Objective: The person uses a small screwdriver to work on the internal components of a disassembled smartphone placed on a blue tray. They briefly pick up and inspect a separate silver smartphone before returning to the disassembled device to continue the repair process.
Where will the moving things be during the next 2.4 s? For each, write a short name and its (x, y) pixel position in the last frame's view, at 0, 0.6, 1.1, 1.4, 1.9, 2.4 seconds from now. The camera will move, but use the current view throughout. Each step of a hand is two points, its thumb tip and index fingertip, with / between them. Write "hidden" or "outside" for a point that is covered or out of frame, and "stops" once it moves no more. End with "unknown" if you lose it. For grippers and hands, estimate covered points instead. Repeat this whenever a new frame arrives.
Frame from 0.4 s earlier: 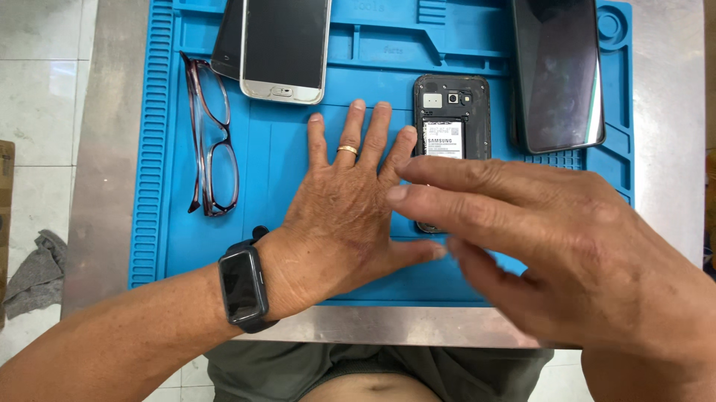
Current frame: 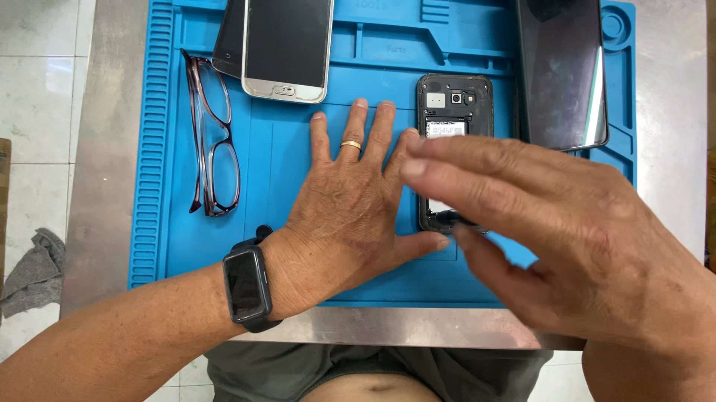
small dark screwdriver: (459, 221) (504, 214) (469, 218) (446, 221) (481, 223) (460, 221)
right hand: (454, 225)/(410, 173) (465, 213)/(503, 211) (440, 197)/(446, 188) (463, 203)/(424, 197) (438, 214)/(467, 206) (447, 232)/(426, 180)

